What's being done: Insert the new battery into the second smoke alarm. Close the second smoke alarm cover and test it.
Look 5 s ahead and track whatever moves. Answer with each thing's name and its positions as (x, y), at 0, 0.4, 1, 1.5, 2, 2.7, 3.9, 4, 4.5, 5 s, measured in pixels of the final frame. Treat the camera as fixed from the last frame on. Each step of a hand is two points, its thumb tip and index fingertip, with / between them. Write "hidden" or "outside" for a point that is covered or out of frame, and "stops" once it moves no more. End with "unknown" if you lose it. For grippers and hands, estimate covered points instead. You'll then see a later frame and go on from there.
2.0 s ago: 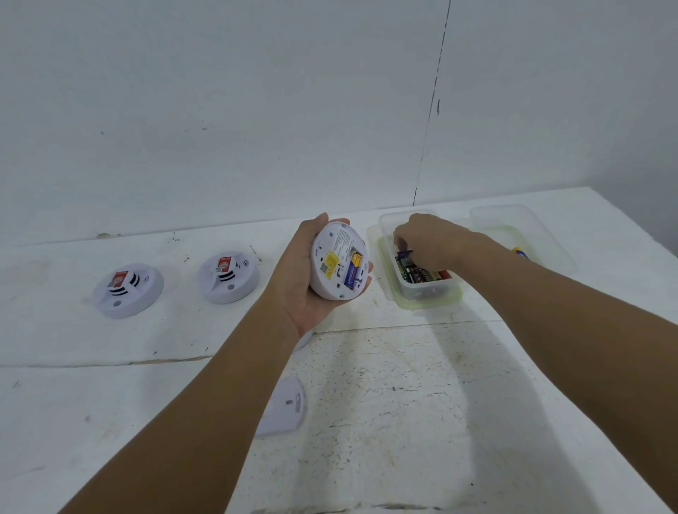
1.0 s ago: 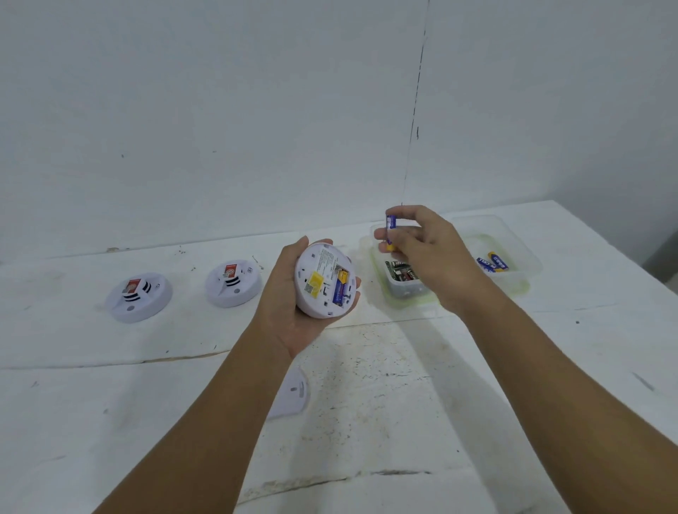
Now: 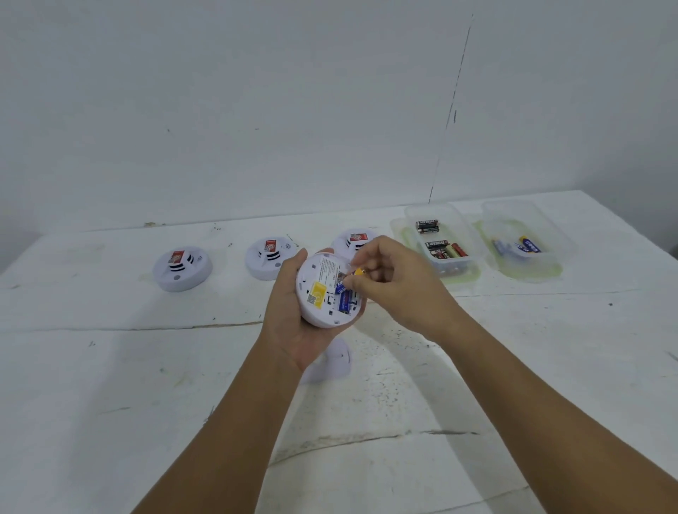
round white smoke alarm: (328, 290) (307, 284) (316, 282) (315, 281) (314, 279) (315, 281) (267, 301) (264, 301) (254, 298) (300, 301)
blue and yellow battery: (350, 280) (324, 286) (333, 284) (333, 283) (331, 281) (333, 282) (280, 303) (277, 303) (267, 299) hidden
white mounting cover plate: (331, 361) (331, 361) (331, 361) (331, 361) (331, 361) (331, 361) (311, 359) (311, 360) (322, 304) (316, 296)
left hand: (310, 253)/(335, 254) (292, 248)/(315, 252) (299, 244)/(324, 245) (296, 248)/(323, 246) (294, 246)/(321, 244) (300, 245)/(324, 245) (253, 268)/(279, 261) (249, 268)/(277, 263) (234, 264)/(260, 262) (293, 259)/(315, 263)
right hand: (347, 280)/(355, 266) (327, 305)/(325, 286) (330, 307)/(337, 280) (327, 301)/(326, 273) (333, 293)/(328, 272) (336, 295)/(331, 278) (312, 375)/(306, 335) (315, 377)/(309, 335) (322, 332)/(327, 286) (312, 320)/(311, 273)

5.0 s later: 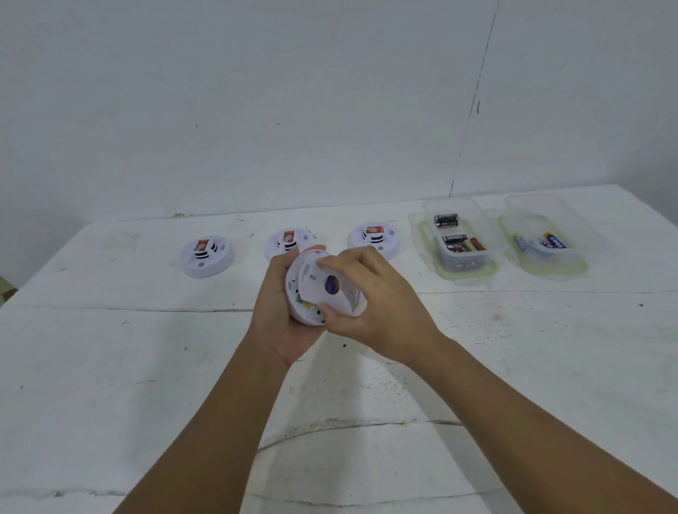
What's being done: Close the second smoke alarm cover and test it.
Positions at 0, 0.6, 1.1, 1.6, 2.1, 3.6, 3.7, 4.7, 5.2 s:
round white smoke alarm: (312, 288) (318, 283) (322, 282) (320, 282) (320, 280) (298, 329) (298, 330) (285, 323) (287, 323)
left hand: (307, 248)/(328, 252) (305, 245)/(327, 249) (309, 241)/(337, 248) (310, 243)/(334, 250) (310, 236)/(325, 240) (269, 320)/(277, 315) (269, 320)/(277, 316) (259, 315)/(266, 309) (259, 314)/(267, 310)
right hand: (323, 307)/(324, 262) (325, 301)/(318, 268) (326, 298)/(317, 273) (316, 297)/(325, 251) (329, 266)/(322, 262) (299, 355)/(318, 287) (298, 358)/(318, 287) (285, 347)/(305, 274) (289, 347)/(311, 276)

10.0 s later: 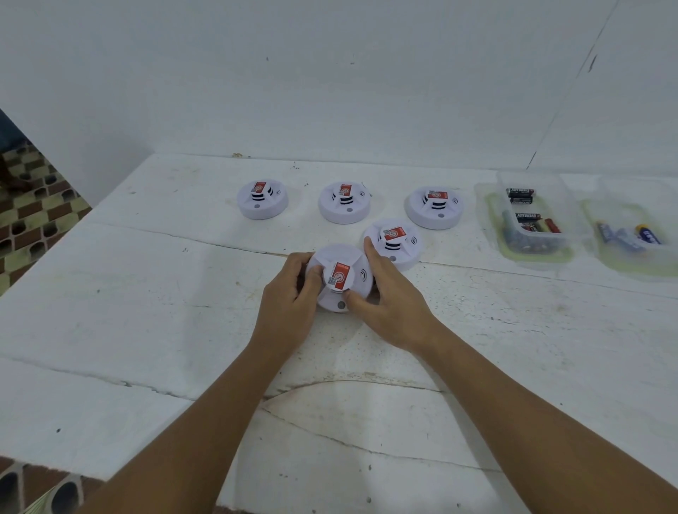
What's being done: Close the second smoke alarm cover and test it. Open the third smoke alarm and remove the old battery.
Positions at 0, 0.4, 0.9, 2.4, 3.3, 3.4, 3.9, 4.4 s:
round white smoke alarm: (339, 277) (339, 277) (339, 277) (291, 239) stops
round white smoke alarm: (262, 198) (262, 198) (262, 198) (256, 192) (249, 163) (256, 171) (357, 218) (394, 243)
white mounting cover plate: hidden hidden hidden hidden (270, 165) (275, 173) (362, 220) (392, 243)
left hand: (314, 264)/(322, 262) (314, 264)/(324, 261) (314, 263)/(324, 262) (263, 207)/(251, 194) (251, 154)/(281, 159) (257, 164)/(290, 162) (342, 178)/(372, 188) (378, 204)/(409, 215)
right hand: (343, 289)/(369, 231) (343, 289)/(369, 232) (343, 289)/(369, 233) (300, 223)/(309, 195) (266, 174)/(272, 149) (270, 179)/(277, 150) (353, 235)/(364, 187) (390, 263)/(389, 211)

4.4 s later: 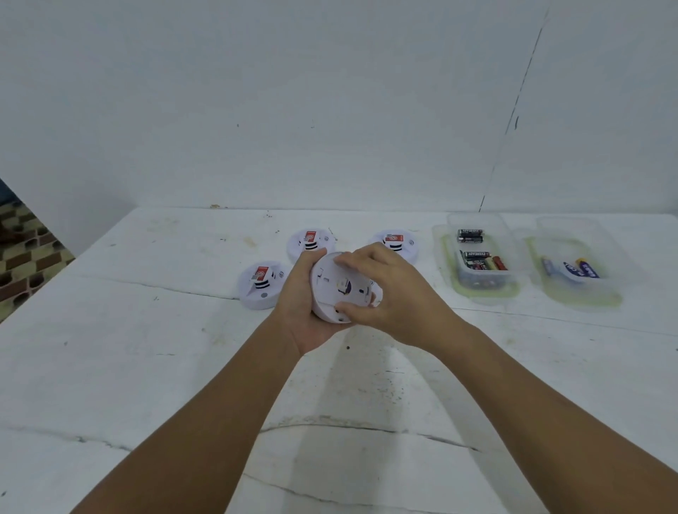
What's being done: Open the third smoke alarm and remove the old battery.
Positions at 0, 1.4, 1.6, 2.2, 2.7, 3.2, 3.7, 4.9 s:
round white smoke alarm: (339, 287) (356, 294) (356, 292) (361, 293) (389, 290) (401, 275) (376, 276) (387, 289)
white mounting cover plate: (345, 286) (391, 343) stops
blue and yellow battery: hidden (372, 300) (374, 297) (381, 292) (426, 279) (450, 285) (427, 292) (435, 296)
blue and yellow battery: hidden (364, 299) (366, 295) (372, 297) (393, 293) (407, 278) (386, 280) (397, 295)
left hand: (329, 251)/(358, 260) (343, 261)/(370, 267) (343, 260)/(369, 263) (350, 261)/(377, 269) (371, 258)/(401, 262) (384, 243)/(415, 251) (364, 243)/(398, 255) (383, 259)/(409, 267)
right hand: (340, 306)/(338, 257) (372, 300)/(375, 294) (374, 295)/(377, 288) (378, 293)/(387, 286) (427, 278)/(417, 263) (414, 288)/(417, 268) (386, 295)/(391, 264) (396, 309)/(403, 284)

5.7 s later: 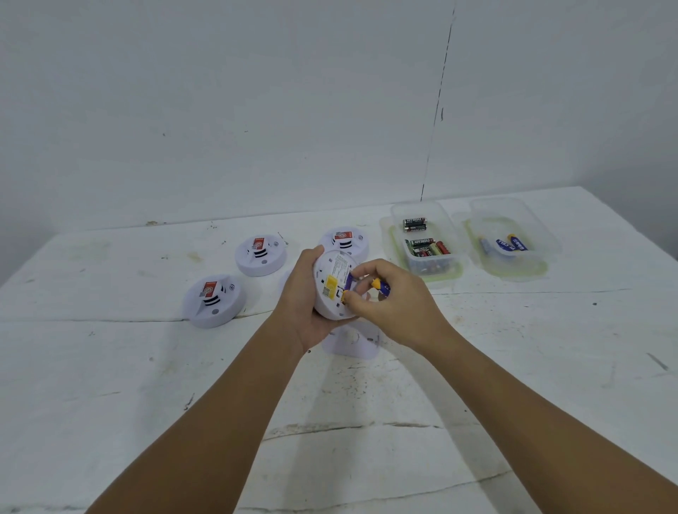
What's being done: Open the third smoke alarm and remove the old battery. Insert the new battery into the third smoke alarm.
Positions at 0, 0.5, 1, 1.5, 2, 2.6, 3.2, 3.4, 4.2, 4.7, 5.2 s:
round white smoke alarm: (336, 284) (334, 285) (329, 285) (330, 279) (329, 282) (330, 278) (353, 260) (382, 255) (435, 242) (425, 243) (393, 242)
blue and yellow battery: (381, 286) (371, 289) (367, 300) (367, 291) (368, 290) (372, 287) (412, 255) (447, 248) (519, 226) hidden hidden
left hand: (326, 252)/(354, 258) (324, 253)/(353, 258) (318, 252)/(345, 266) (322, 245)/(349, 257) (324, 249)/(346, 262) (318, 244)/(346, 256) (339, 226)/(364, 237) (370, 217)/(391, 232) (432, 204)/(450, 219) (421, 206)/(438, 220) (384, 206)/(401, 218)
right hand: (347, 296)/(353, 278) (349, 289)/(350, 277) (340, 299)/(340, 281) (339, 301)/(341, 271) (344, 301)/(346, 290) (342, 285)/(341, 277) (389, 243)/(379, 239) (424, 236)/(417, 237) (504, 226)/(500, 230) (521, 230)/(514, 226) (487, 211)/(473, 205)

